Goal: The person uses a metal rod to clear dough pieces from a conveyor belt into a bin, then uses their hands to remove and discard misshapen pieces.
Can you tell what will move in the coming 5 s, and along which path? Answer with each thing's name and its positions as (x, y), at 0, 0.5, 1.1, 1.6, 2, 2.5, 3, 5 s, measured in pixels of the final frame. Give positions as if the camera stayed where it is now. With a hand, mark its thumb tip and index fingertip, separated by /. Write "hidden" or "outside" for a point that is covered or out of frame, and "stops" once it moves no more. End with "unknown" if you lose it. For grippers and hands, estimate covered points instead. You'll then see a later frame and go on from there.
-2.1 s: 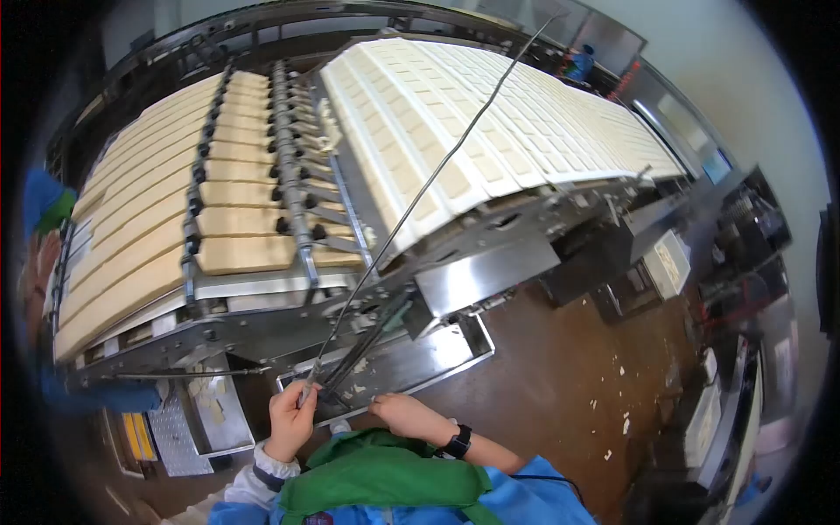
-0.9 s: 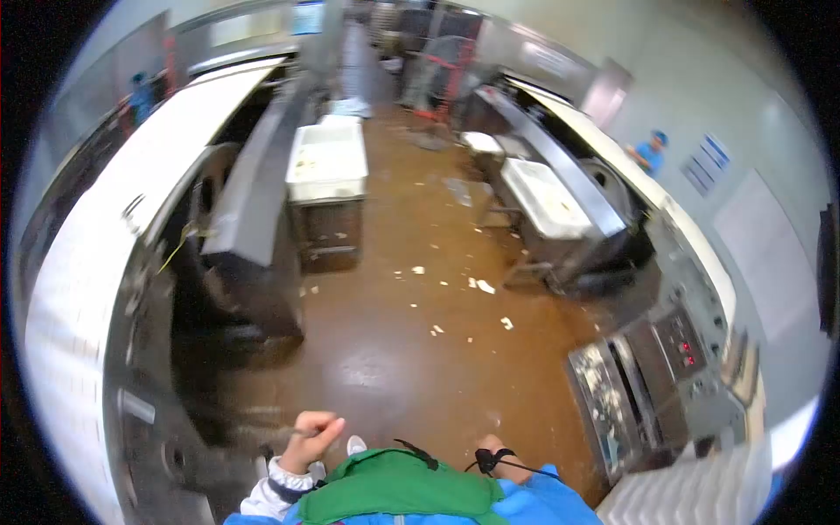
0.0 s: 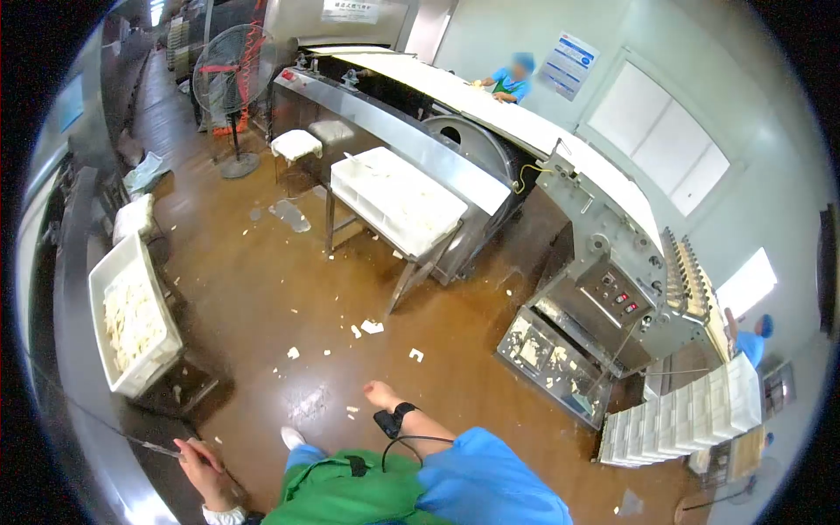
long thin metal rod with hooked tip: (79, 407) (131, 192) (244, 68) (314, 55) (345, 53) (388, 55) (412, 52) hidden
left hand: (174, 439)/(205, 461) (163, 235)/(169, 253) (236, 126)/(234, 135) (273, 87)/(271, 90) (314, 76)/(314, 79) (361, 68)/(362, 70) (394, 60)/(395, 60) unknown
right hand: (364, 390)/(364, 391) (345, 328)/(350, 333) (320, 215)/(322, 220) (328, 140)/(335, 140) (364, 105)/(372, 103) (400, 109)/(408, 108) (408, 110)/(414, 110) unknown

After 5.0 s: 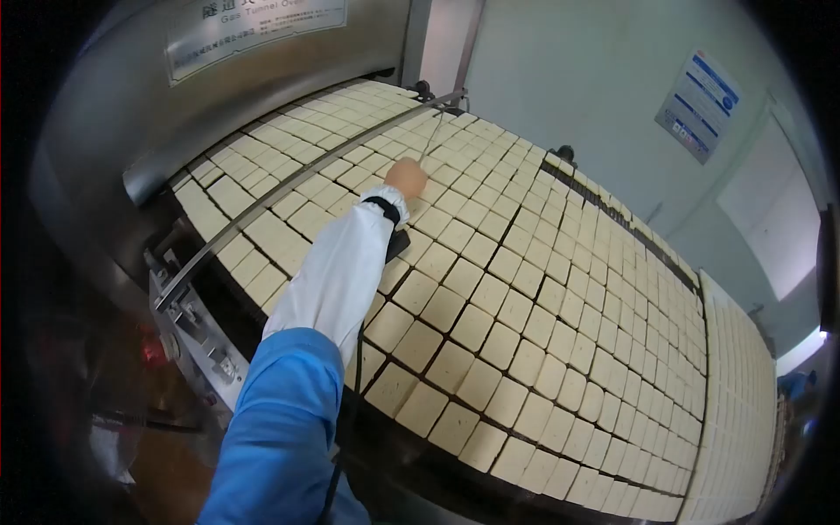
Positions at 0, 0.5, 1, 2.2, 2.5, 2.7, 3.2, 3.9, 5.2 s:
long thin metal rod with hooked tip: hidden hidden (502, 146) (635, 265) (639, 280) (623, 273) (627, 277) (661, 286) (682, 326)

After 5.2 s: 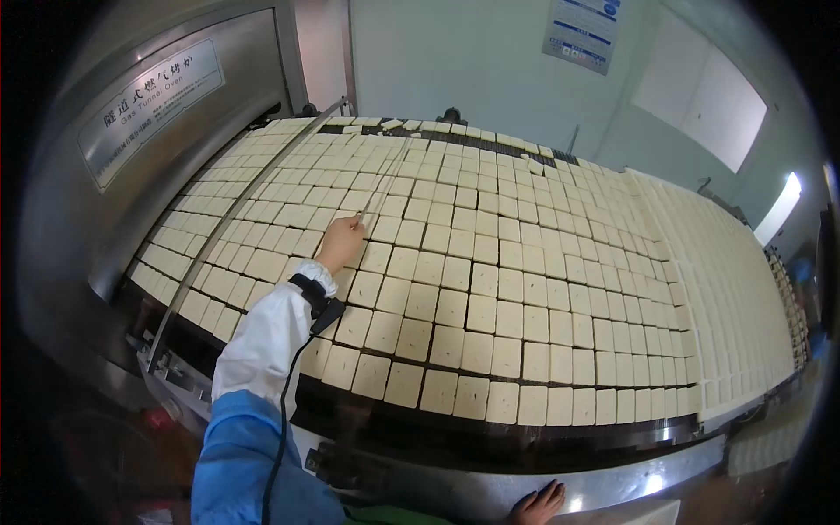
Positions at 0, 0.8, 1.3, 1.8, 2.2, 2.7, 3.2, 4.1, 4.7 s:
long thin metal rod with hooked tip: (386, 175) (519, 215) (553, 225) (568, 210) (580, 208) (600, 204) (723, 325) (717, 345) (597, 229)
misshapen dough piece: (535, 167) (535, 167) (537, 167) (534, 151) (541, 151) (551, 140) (732, 239) hidden hidden
left hand: (361, 224)/(360, 221) (468, 275)/(467, 262) (505, 285)/(501, 276) (545, 252)/(541, 256) (559, 240)/(552, 239) (581, 235)/(580, 239) (669, 405)/(667, 385) (681, 423)/(679, 405) (583, 284)/(574, 280)
right hand: (535, 494)/(557, 481) (559, 494)/(582, 481) (570, 494)/(594, 478) (581, 490)/(602, 475) (592, 487)/(613, 471) (599, 490)/(618, 473) (615, 487)/(633, 470) (637, 481)/(652, 465) (645, 478)/(663, 460)

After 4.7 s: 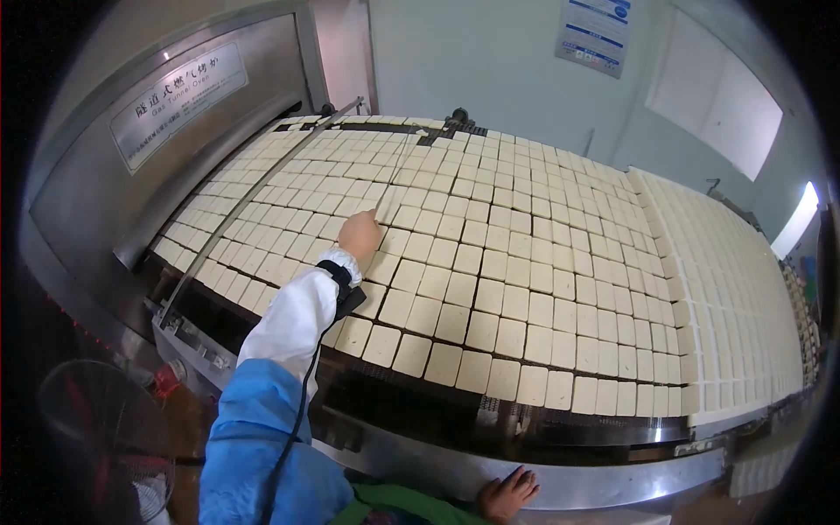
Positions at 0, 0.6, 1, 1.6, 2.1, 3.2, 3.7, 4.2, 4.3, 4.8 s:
long thin metal rod with hooked tip: (394, 173) (408, 176) (409, 167) (693, 436) outside outside hidden hidden hidden hidden
small dough scrap: (421, 133) (425, 134) (436, 112) hidden hidden hidden hidden hidden hidden hidden
left hand: (374, 221)/(373, 219) (385, 230)/(384, 227) (387, 217)/(391, 217) (560, 485)/(578, 469) outside outside unknown
right hand: (496, 483)/(526, 469) (519, 482)/(545, 468) (531, 483)/(558, 469) (548, 491)/(572, 476) (570, 496)/(595, 481) unknown

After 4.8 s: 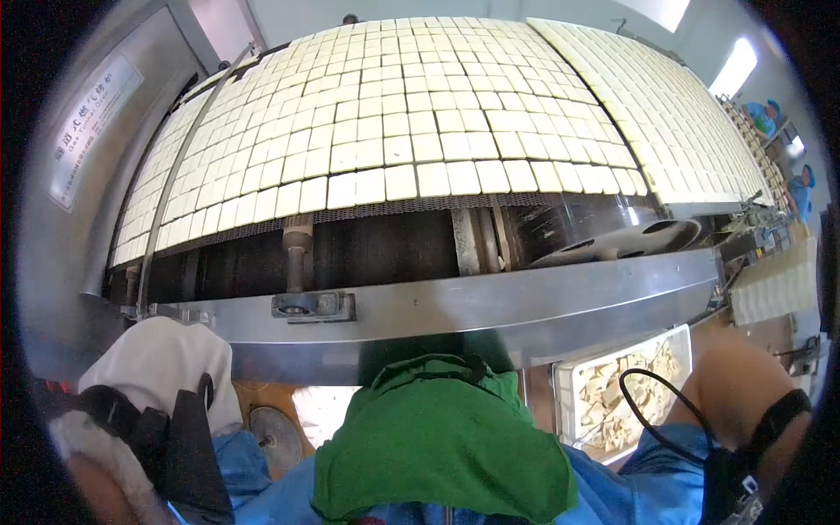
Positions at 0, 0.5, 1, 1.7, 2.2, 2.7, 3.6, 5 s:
long thin metal rod with hooked tip: hidden hidden (390, 61) (507, 89) (557, 116) (597, 98) (519, 152) (568, 152)
flat rectangular dough piece: hidden hidden (653, 181) (712, 259) hidden hidden hidden hidden

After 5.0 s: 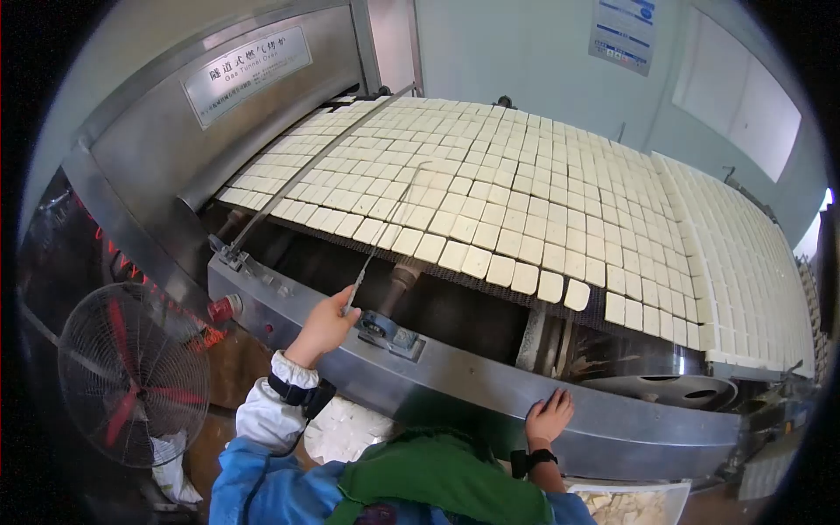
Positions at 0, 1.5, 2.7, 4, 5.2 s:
long thin metal rod with hooked tip: (388, 223) (492, 251) (507, 288) (544, 283) (654, 304)
left hand: (358, 313)/(353, 288) (450, 350)/(447, 319) (452, 419)/(441, 388) (539, 469)/(521, 442) (617, 466)/(615, 440)
right hand: (543, 402)/(561, 389) (588, 416)/(603, 401) (619, 422)/(632, 407) (629, 332)/(643, 315) (653, 321)/(664, 304)

